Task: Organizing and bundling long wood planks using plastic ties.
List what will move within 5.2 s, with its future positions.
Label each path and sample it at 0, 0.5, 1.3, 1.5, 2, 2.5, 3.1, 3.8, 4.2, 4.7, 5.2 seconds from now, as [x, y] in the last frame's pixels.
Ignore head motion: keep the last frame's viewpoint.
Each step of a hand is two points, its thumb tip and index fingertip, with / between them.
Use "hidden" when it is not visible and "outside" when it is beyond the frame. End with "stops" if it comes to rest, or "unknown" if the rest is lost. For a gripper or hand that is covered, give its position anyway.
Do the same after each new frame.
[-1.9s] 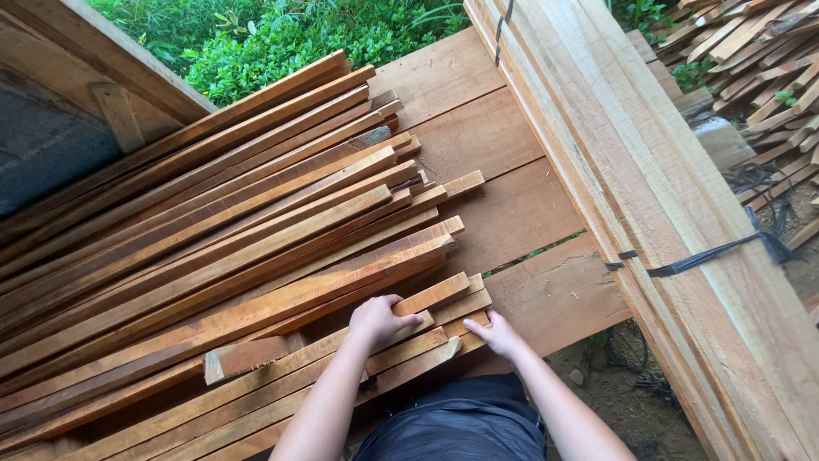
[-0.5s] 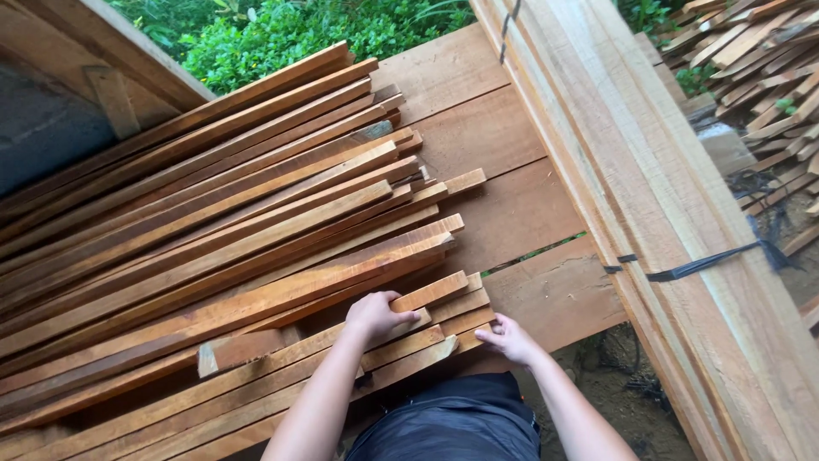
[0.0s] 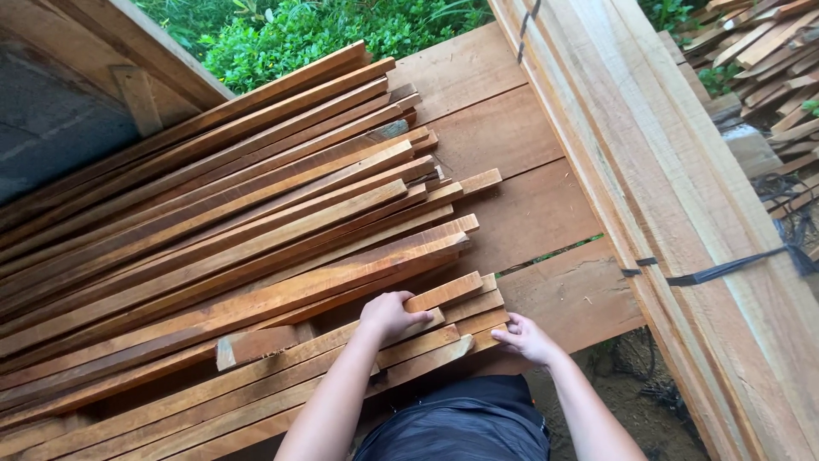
bunch of long wooden planks: [307, 391] [301, 392] [298, 386] [300, 386] [301, 384] [310, 378] [309, 378] [300, 381] [282, 395] [279, 398] [272, 395]
left hand: [433, 317]/[414, 300] [432, 318]/[412, 301] [430, 317]/[411, 298] [429, 318]/[411, 299] [427, 306]/[415, 293] [444, 303]/[431, 295] [455, 299]/[437, 296] [451, 290]/[443, 290] [403, 296]/[398, 304] stops
right hand: [494, 332]/[497, 314] [500, 277]/[499, 284] [496, 269]/[497, 287] [495, 266]/[499, 280] [488, 262]/[478, 278] [495, 257]/[469, 274] [490, 260]/[477, 275] [490, 260]/[486, 272] [421, 388]/[417, 323] [427, 376]/[411, 318] [441, 374]/[425, 315]

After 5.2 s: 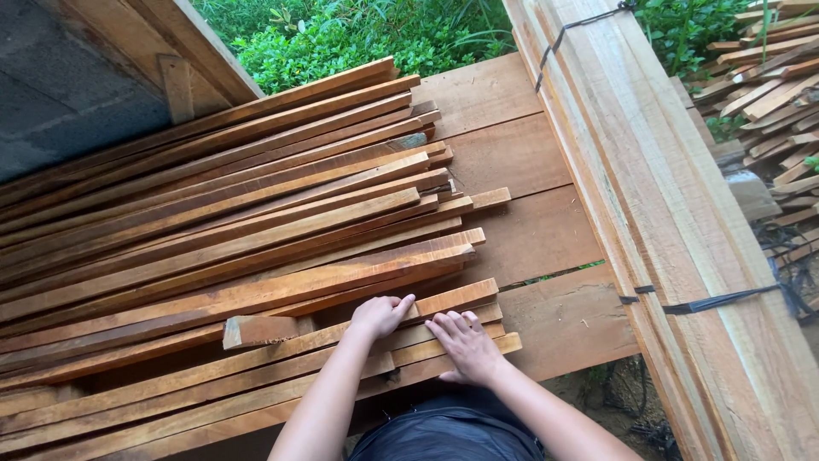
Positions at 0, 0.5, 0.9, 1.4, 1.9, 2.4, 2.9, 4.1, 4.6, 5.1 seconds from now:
bunch of long wooden planks: [275, 380] [282, 379] [292, 371] [294, 371] [309, 374] [299, 384] [295, 379] stops
left hand: [412, 297]/[404, 309] [412, 296]/[404, 312] [422, 327]/[407, 306] [423, 323]/[408, 306] [451, 386]/[434, 312] [413, 383]/[406, 317] [407, 384]/[410, 319] [428, 339]/[408, 288] [431, 336]/[417, 297] [433, 336]/[415, 299]
right hand: [441, 378]/[430, 318] [491, 364]/[477, 305] [486, 339]/[504, 281] [539, 279]/[537, 284] [558, 300]/[539, 314] [560, 300]/[540, 313] [540, 303]/[515, 324] [461, 341]/[475, 329] [439, 345]/[459, 339] [477, 330]/[487, 322]

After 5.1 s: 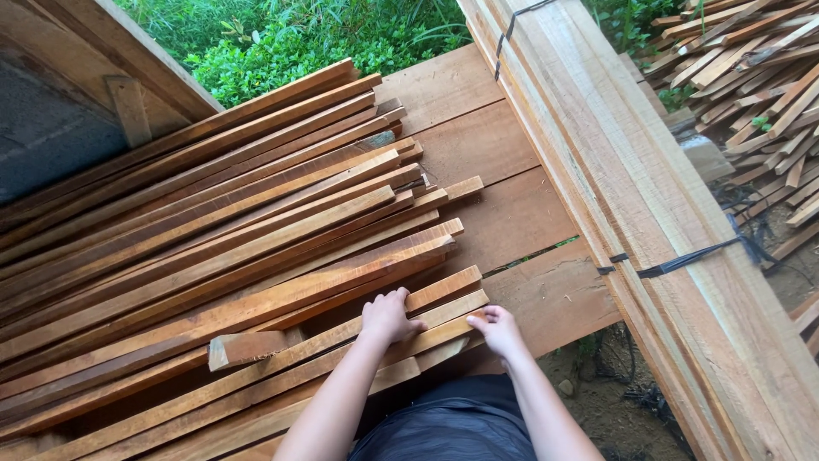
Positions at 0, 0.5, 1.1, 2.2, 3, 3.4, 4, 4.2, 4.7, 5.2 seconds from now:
bunch of long wooden planks: [288, 391] [288, 390] [295, 384] [296, 387] [293, 386] [282, 391] [284, 384] [290, 388] [278, 392] [258, 402]
left hand: [426, 329]/[405, 295] [424, 328]/[405, 299] [426, 324]/[408, 286] [442, 337]/[437, 289] [440, 338]/[436, 288] [442, 339]/[435, 288] [442, 339]/[433, 288] [444, 339]/[434, 287] [422, 305]/[416, 283] [378, 324]/[359, 307]
right hand: [469, 318]/[478, 310] [501, 274]/[489, 278] [494, 312]/[494, 318] [481, 329]/[486, 323] [489, 281]/[478, 284] [485, 247]/[468, 257] [487, 251]/[471, 264] [491, 261]/[475, 277] [489, 265]/[490, 266] [401, 311]/[395, 289]

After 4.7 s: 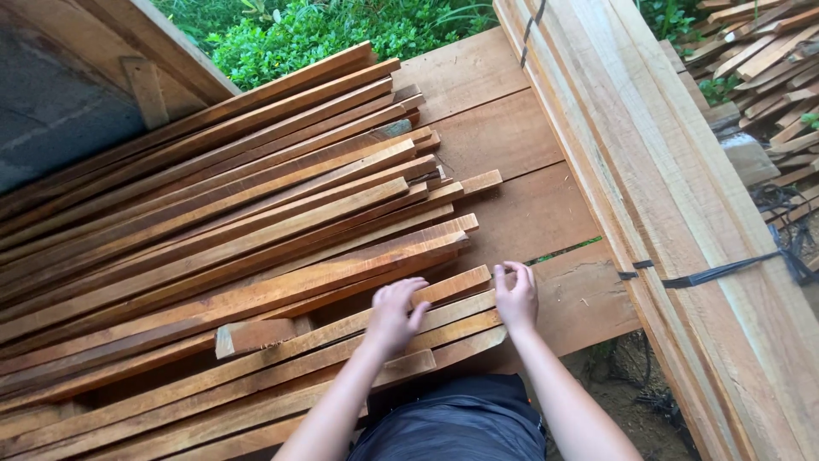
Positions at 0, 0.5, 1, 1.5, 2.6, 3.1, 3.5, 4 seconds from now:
bunch of long wooden planks: [282, 384] [262, 393] [278, 387] [286, 383] [234, 410] [207, 424] stops
left hand: [428, 305]/[423, 282] [383, 322]/[365, 303] [439, 302]/[430, 282] [458, 290]/[452, 272] [354, 364]/[352, 346] [299, 430]/[275, 368] [297, 426]/[277, 369] [291, 428]/[266, 376]
right hand: [500, 267]/[500, 266] [407, 310]/[401, 287] [475, 286]/[469, 266] [482, 246]/[464, 261] [372, 416]/[360, 366] [330, 438]/[319, 372] [322, 422]/[313, 360] [326, 416]/[310, 360]

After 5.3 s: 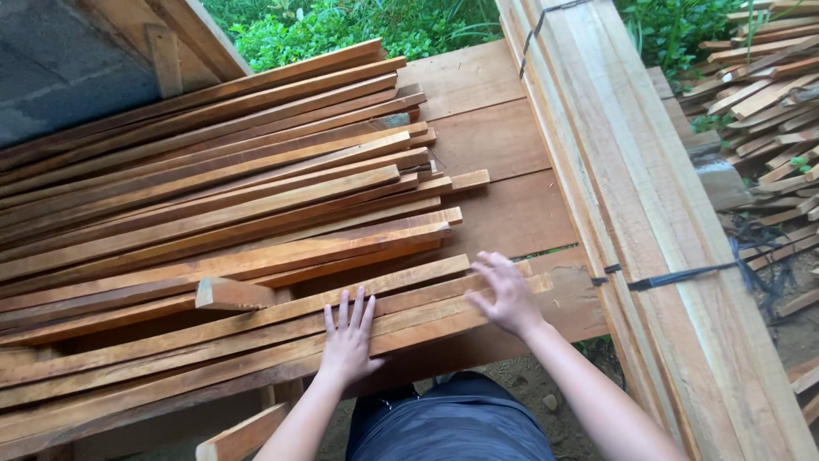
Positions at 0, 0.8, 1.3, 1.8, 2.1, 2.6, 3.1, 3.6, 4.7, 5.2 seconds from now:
bunch of long wooden planks: [262, 352] [263, 346] [260, 336] [259, 329] [256, 333] [257, 336] [243, 345] [251, 337] [250, 346] [257, 342]
left hand: [386, 363]/[369, 297] [385, 362]/[370, 303] [384, 363]/[367, 305] [419, 347]/[403, 279] [413, 351]/[405, 282] stops
right hand: [461, 309]/[468, 268] [480, 230]/[481, 245] [455, 238]/[442, 256] [462, 231]/[454, 247] [536, 234]/[520, 251] [480, 238]/[458, 255] [474, 256]/[459, 267] [465, 290]/[469, 289] [475, 268]/[453, 274] [471, 270]/[454, 280]

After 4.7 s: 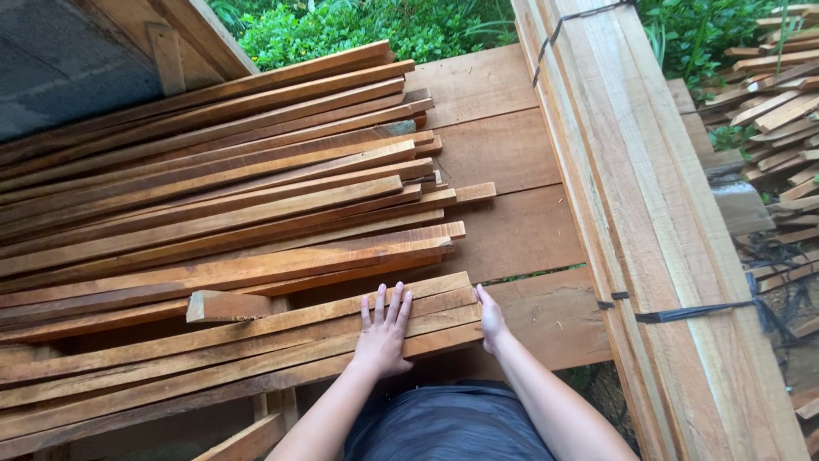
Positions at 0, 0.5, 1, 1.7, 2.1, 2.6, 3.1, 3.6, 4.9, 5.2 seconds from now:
bunch of long wooden planks: [246, 359] [253, 355] [251, 352] [243, 353] [244, 352] [254, 352] [214, 371] [156, 384] [120, 395] [111, 391]
left hand: [410, 367]/[406, 293] [411, 367]/[406, 294] [413, 369]/[406, 296] [414, 366]/[408, 294] [412, 368]/[406, 294] [416, 366]/[408, 292] [396, 356]/[383, 294] [214, 398]/[172, 351] [103, 441]/[76, 378] [95, 437]/[82, 366]
right hand: [480, 285]/[457, 288] [476, 286]/[458, 295] [475, 286]/[456, 293] [473, 267]/[451, 270] [464, 259]/[442, 263] [464, 256]/[444, 265] [380, 310]/[385, 290] [275, 378]/[303, 326] [129, 436]/[115, 372] [105, 442]/[118, 357]

